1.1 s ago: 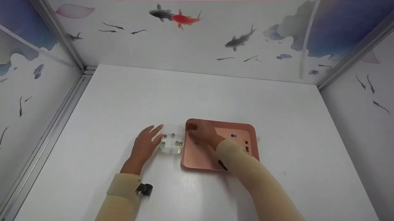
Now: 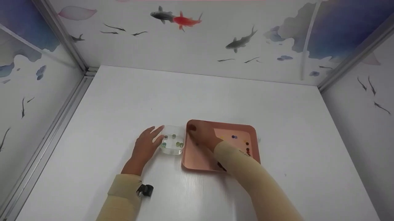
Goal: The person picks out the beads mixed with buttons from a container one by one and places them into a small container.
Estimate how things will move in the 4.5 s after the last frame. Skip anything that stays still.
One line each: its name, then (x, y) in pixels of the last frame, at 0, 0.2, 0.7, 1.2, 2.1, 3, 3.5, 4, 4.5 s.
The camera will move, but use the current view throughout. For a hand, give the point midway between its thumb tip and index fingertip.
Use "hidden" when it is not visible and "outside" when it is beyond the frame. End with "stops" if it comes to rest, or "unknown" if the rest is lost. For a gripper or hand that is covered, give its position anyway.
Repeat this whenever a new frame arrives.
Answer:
small glass bead: hidden hidden hidden (192, 125) (193, 121) (188, 121) (183, 124) (179, 126) (174, 129)
right hand: (190, 130) (190, 130) (192, 129) (195, 125) (198, 118) (192, 119) (187, 121) (182, 124) (178, 127)

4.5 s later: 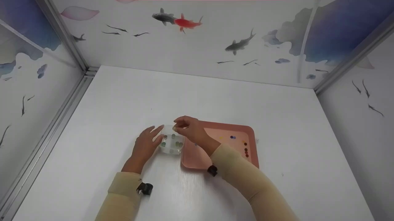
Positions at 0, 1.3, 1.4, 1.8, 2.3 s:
right hand: (177, 126) (174, 133) stops

